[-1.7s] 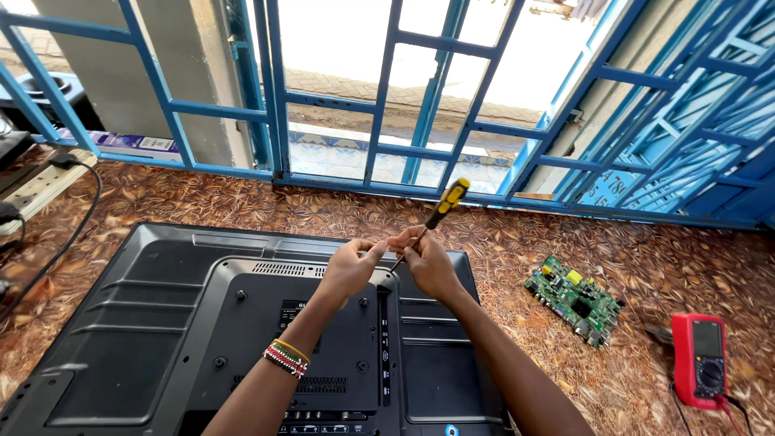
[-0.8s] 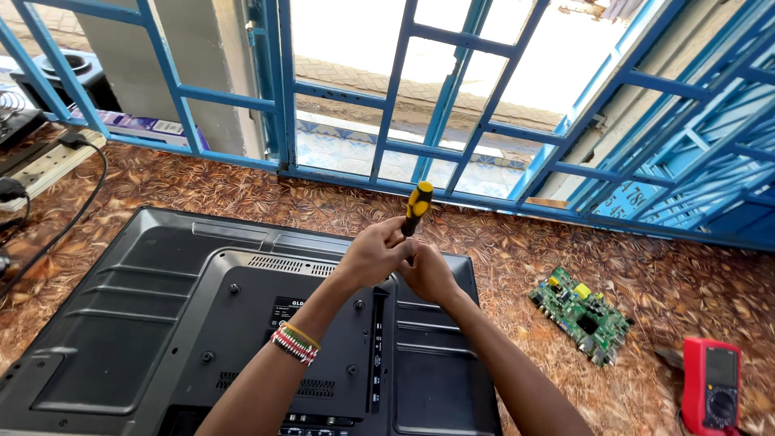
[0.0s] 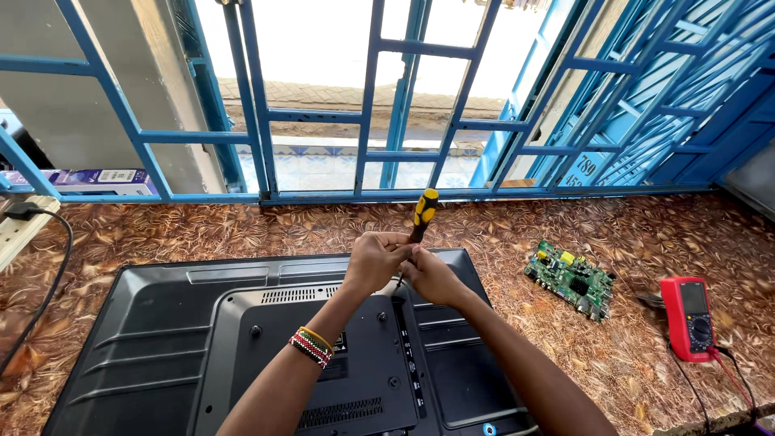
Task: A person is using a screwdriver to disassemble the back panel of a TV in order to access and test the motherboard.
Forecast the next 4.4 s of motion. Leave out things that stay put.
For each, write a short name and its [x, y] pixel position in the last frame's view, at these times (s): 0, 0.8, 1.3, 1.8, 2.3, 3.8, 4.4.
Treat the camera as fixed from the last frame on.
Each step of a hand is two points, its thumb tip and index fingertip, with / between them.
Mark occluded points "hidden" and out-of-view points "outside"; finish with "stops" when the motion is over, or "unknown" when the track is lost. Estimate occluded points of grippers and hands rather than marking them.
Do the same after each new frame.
left hand: [417, 246]/[416, 243] [386, 254]/[389, 271] [389, 258]/[390, 270] [421, 249]/[428, 234] [427, 248]/[432, 243] [422, 241]/[425, 226] [424, 248]/[427, 228]
right hand: [401, 254]/[410, 272] [402, 254]/[394, 256] [405, 255]/[395, 253] [405, 269]/[411, 277] [410, 264]/[422, 281] [407, 267]/[420, 281] [399, 262]/[425, 278]

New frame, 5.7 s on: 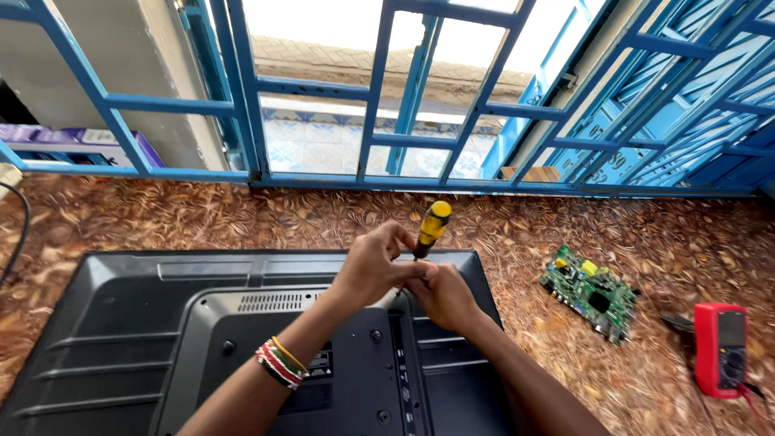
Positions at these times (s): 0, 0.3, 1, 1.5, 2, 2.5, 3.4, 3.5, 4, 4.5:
yellow and black screwdriver: [423, 246] [416, 247] [415, 234] [318, 228] [297, 239] [297, 247] [307, 255] [318, 254] [306, 256] [304, 258]
left hand: [426, 269]/[412, 247] [422, 271]/[406, 257] [390, 249]/[402, 234] [313, 240]/[324, 219] [320, 237]/[296, 238] [310, 269]/[314, 253] [313, 268]/[323, 265] [318, 271]/[325, 268] [318, 277]/[302, 272] [305, 270]/[315, 261]
right hand: [402, 269]/[420, 295] [403, 274]/[413, 287] [362, 264]/[374, 275] [304, 272]/[316, 282] [317, 239]/[307, 234] [314, 223]/[282, 232] [288, 299]/[297, 249] [286, 233]/[350, 221] [298, 266]/[295, 225] [340, 240]/[328, 259]

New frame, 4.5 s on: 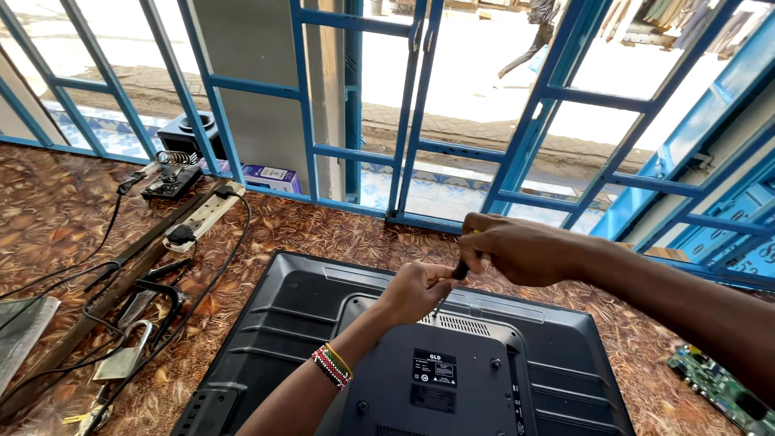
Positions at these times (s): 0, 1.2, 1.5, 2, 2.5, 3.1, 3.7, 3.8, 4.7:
yellow and black screwdriver: [460, 271] [464, 272] [467, 276] [461, 268] [476, 243] [386, 248] [363, 249] [356, 248] [363, 264]
left hand: [455, 284]/[461, 279] [455, 284]/[460, 278] [465, 292]/[453, 283] [424, 269]/[425, 282] [401, 279]/[419, 307] [317, 254]/[322, 275] [365, 247]/[348, 248] [358, 245]/[348, 246] [375, 269]/[365, 269]
right hand: [497, 259]/[487, 272] [495, 273]/[472, 230] [447, 303]/[455, 309] [429, 291]/[426, 299] [433, 266]/[426, 254] [350, 273]/[351, 276] [360, 279]/[369, 299] [354, 285]/[366, 302] [362, 250]/[371, 237]

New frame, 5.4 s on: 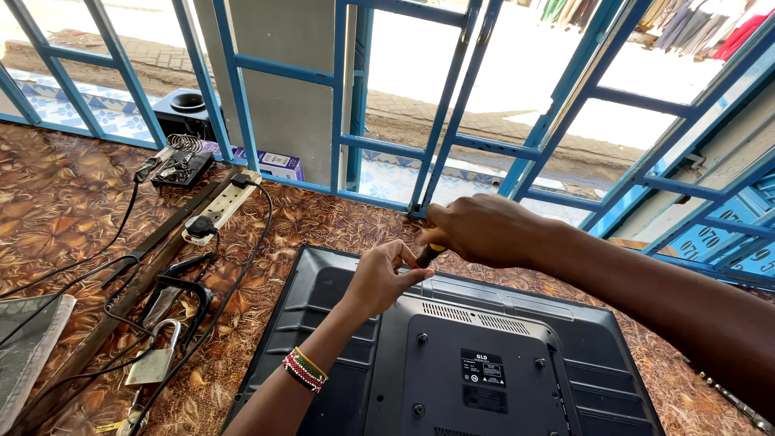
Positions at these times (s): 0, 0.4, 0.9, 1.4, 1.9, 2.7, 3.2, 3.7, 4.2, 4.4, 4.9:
yellow and black screwdriver: [426, 256] [428, 256] [429, 253] [422, 255] [418, 251] [418, 249] [465, 244] [424, 348] [415, 346] [410, 346] [404, 358]
left hand: [427, 273]/[419, 266] [426, 272]/[423, 266] [422, 270]/[430, 270] [421, 269]/[415, 265] [417, 266]/[420, 265] [411, 282]/[394, 255] [391, 283]/[396, 309] [346, 317]/[346, 351] [431, 364]/[417, 379] [438, 368]/[413, 344] [405, 377]/[421, 357]
right hand: [424, 245]/[440, 235] [423, 254]/[439, 232] [440, 267]/[421, 243] [445, 247]/[405, 244] [444, 233]/[406, 194] [402, 270]/[388, 270] [421, 270]/[413, 262] [387, 384]/[390, 395] [388, 380]/[422, 392] [392, 385]/[409, 393] [386, 390]/[405, 400]

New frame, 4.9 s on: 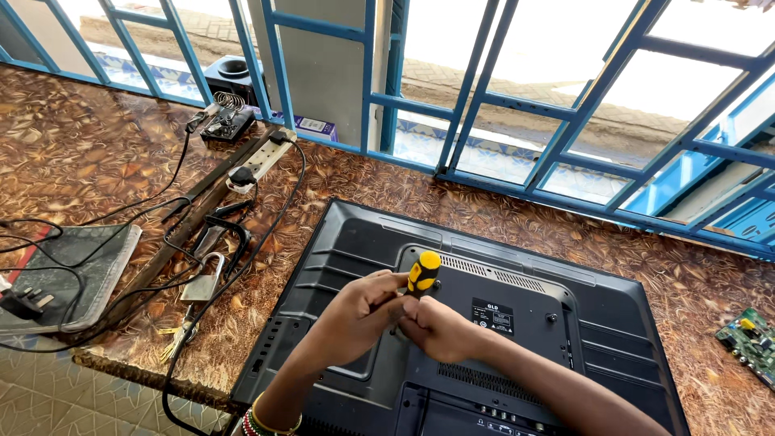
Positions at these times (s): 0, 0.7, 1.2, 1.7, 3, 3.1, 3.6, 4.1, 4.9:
yellow and black screwdriver: [414, 289] [407, 296] [408, 301] [397, 291] [343, 319] [345, 326] [343, 363] [318, 363] [304, 335]
left hand: [410, 298]/[428, 286] [432, 309]/[428, 300] [424, 315]/[390, 315] [412, 302]/[382, 309] [265, 333]/[288, 340] [278, 349]/[305, 318] [329, 383]/[353, 337] [339, 350]/[300, 376] [308, 358]/[331, 351]
right hand: [398, 321]/[415, 331] [428, 300]/[418, 289] [397, 340]/[413, 327] [401, 325]/[419, 329] [314, 357]/[321, 361] [317, 362]/[322, 362] [354, 376]/[312, 371] [333, 380]/[339, 374] [275, 316]/[281, 318]

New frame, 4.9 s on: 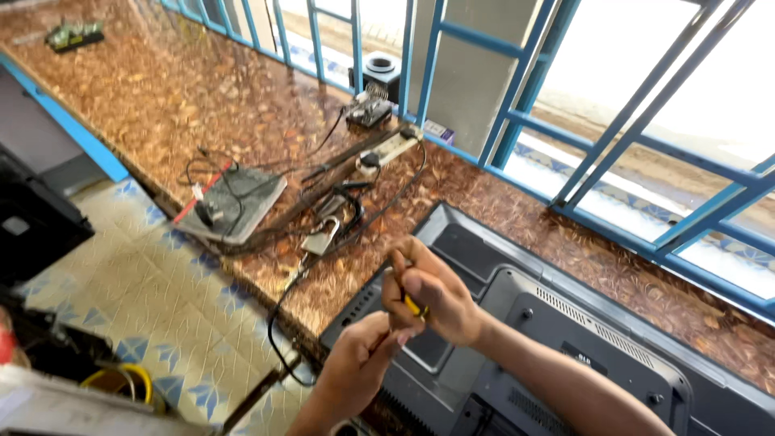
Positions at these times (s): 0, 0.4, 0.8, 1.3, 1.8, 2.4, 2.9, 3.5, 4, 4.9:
yellow and black screwdriver: [412, 308] [420, 317] [387, 317] [419, 333] [409, 318] [444, 232] [417, 251] [405, 255] [394, 280] [389, 258]
left hand: [403, 329]/[420, 333] [403, 337]/[411, 343] [401, 334]/[375, 338] [402, 324]/[411, 325] [406, 340]/[382, 331] [339, 295]/[336, 322] [337, 271]/[344, 283] [416, 263]/[400, 243] [414, 276]/[393, 282] [407, 281]/[378, 270]
right hand: [410, 279]/[404, 285] [428, 265]/[398, 305] [399, 352]/[388, 329] [410, 361]/[430, 367] [394, 346]/[389, 346] [403, 256]/[398, 264] [390, 279]/[388, 285] [381, 287]/[392, 295] [396, 287]/[410, 258] [391, 246]/[395, 225]

